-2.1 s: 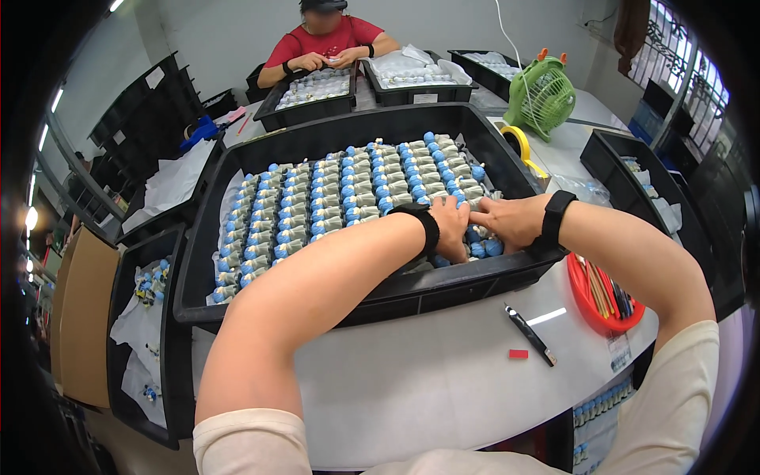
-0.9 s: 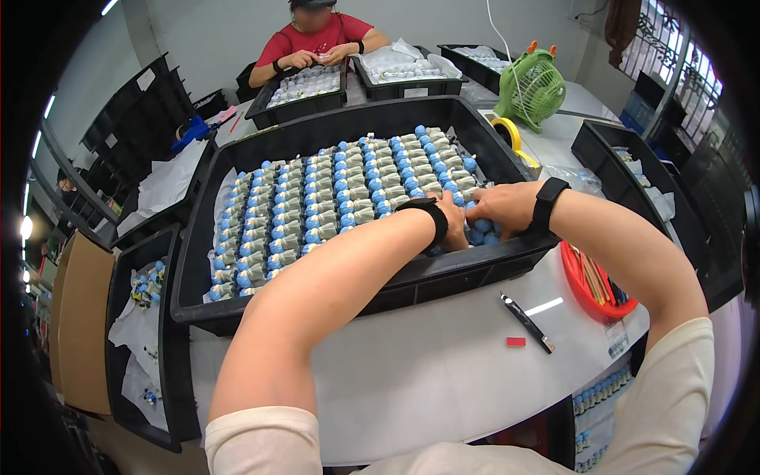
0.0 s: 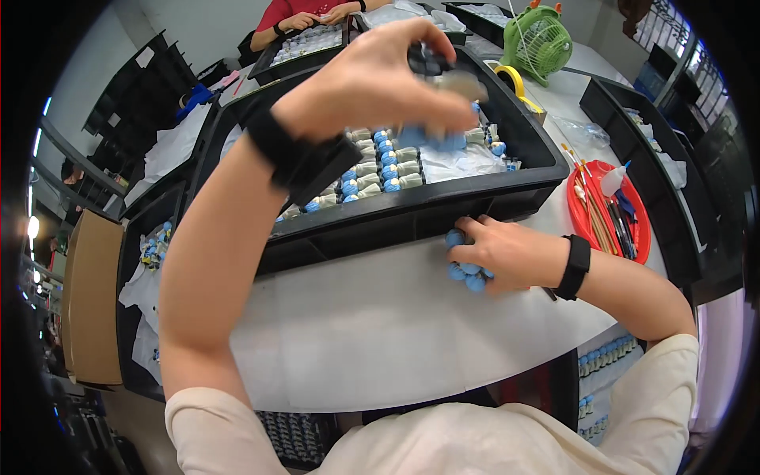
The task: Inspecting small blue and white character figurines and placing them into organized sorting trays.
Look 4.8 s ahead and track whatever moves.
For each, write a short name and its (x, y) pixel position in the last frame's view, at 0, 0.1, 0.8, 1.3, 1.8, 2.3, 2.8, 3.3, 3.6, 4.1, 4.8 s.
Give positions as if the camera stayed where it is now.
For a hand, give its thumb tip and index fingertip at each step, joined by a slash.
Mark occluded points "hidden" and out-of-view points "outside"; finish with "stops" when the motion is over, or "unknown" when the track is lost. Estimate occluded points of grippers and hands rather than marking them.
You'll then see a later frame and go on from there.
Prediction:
bunch of blue-haired figurines: (439, 101) (443, 213) (428, 277) (396, 291) (396, 291) (396, 291) (396, 291) (396, 291) hidden hidden hidden
bunch of blue-haired figurines: hidden hidden (476, 131) (461, 134) (464, 108) (441, 287) (445, 300) (445, 300) hidden hidden hidden
bunch of blue-haired figurines: hidden hidden (390, 171) (390, 171) (390, 171) (405, 171) (406, 171) (390, 117) (334, 273) (348, 297) (345, 301)
left hand: (457, 118)/(447, 63) (423, 245)/(458, 172) (414, 319)/(426, 270) (383, 313)/(394, 254) (390, 185)/(399, 149) (408, 192)/(419, 160) (410, 193)/(421, 169) (396, 141)/(396, 94) (318, 327)/(352, 267) (337, 333)/(364, 292) (343, 328)/(358, 274)
right hand: (490, 280)/(460, 261) (484, 278)/(456, 259) (491, 128)/(470, 101) (480, 149)/(442, 114) (485, 118)/(457, 92) (469, 307)/(430, 285) (486, 291)/(455, 246) (510, 142)/(486, 111) (518, 183)/(494, 159) (521, 179)/(500, 157) (519, 168)/(509, 146)

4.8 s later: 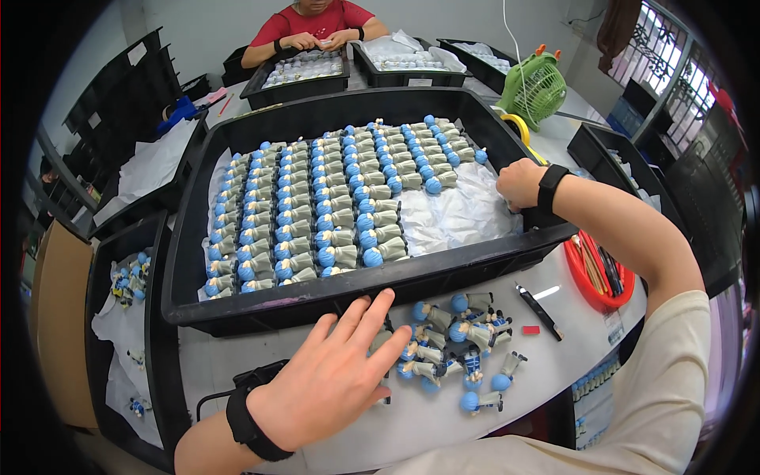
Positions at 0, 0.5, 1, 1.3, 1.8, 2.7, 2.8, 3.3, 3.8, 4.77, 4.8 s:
bunch of blue-haired figurines: (512, 199) (521, 215) (455, 194) (410, 319) stops
bunch of blue-haired figurines: (467, 146) (467, 146) (467, 146) (467, 146) (467, 146) (450, 146) (452, 142) (446, 143) (447, 142) (456, 123) (458, 118)
left hand: (383, 392)/(403, 338) outside/(363, 446) (385, 445)/(357, 419) (414, 436)/(380, 413) (403, 432)/(382, 412) stops
right hand: (524, 218)/(514, 195) (526, 228)/(516, 220) (482, 210)/(457, 187) (441, 335)/(423, 325) (485, 127)/(465, 117) (446, 147)/(441, 125) (454, 157)/(437, 122) (468, 167)/(430, 129) (467, 168)/(432, 129) (471, 132)/(444, 110) (471, 122)/(445, 102)

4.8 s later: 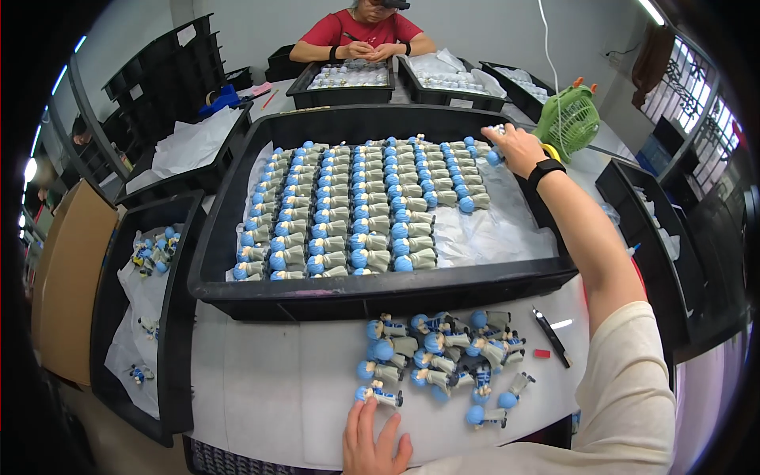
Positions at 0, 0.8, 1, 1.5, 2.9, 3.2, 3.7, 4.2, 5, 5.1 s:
bunch of blue-haired figurines: (495, 147) (387, 457) (408, 448) hidden hidden hidden hidden hidden hidden hidden
blue-haired figurine: (379, 395) (379, 395) (379, 395) (384, 410) (457, 450) (457, 449) (464, 457) (603, 439) hidden hidden
left hand: (404, 437)/(394, 417) (402, 430)/(331, 398) (407, 439)/(356, 409) (382, 428)/(371, 414) (433, 451)/(442, 430) (437, 447)/(444, 427) (445, 463)/(453, 444) (474, 461)/(486, 451) (451, 462)/(461, 457) (423, 451)/(428, 442)
right hand: (507, 152)/(484, 129) (397, 425)/(353, 422) (418, 412)/(385, 393) (475, 448)/(474, 439) (464, 469)/(487, 429) (466, 465)/(495, 430) (471, 470)/(476, 453) (599, 443)/(603, 438) (590, 419)/(590, 411) (566, 423)/(567, 414)

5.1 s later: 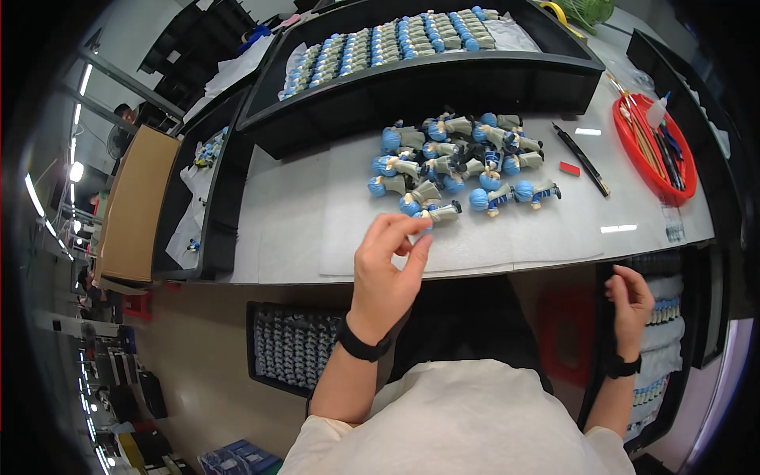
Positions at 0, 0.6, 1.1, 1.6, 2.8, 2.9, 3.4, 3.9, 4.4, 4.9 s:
blue-haired figurine: (437, 214) (449, 238) (444, 221) (437, 224) (434, 227) (427, 226) (675, 290) (641, 362) hidden hidden
left hand: (430, 243)/(432, 226) (443, 251)/(434, 227) (410, 219)/(421, 206) (411, 224)/(414, 205) (418, 236)/(413, 210) (407, 238)/(403, 213) (377, 227)/(383, 211) (378, 226)/(384, 210) (394, 237)/(395, 221) (403, 211)/(392, 198)
right hand: (616, 279)/(617, 267) (471, 229)/(465, 216) (457, 232)/(453, 210) (453, 245)/(455, 205) (444, 251)/(448, 215) (442, 242)/(445, 219) (670, 298)/(677, 293) (637, 364)/(641, 363) (654, 333)/(661, 327) (498, 258)/(496, 238)

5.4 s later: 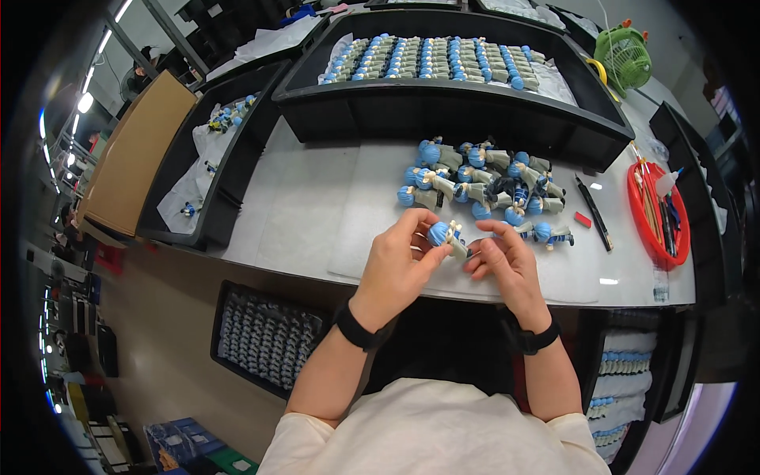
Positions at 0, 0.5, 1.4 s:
blue-haired figurine: (449, 237) (463, 242) (462, 249)
right hand: (484, 243)/(479, 230) (477, 262)/(480, 235) (474, 271)/(482, 235)

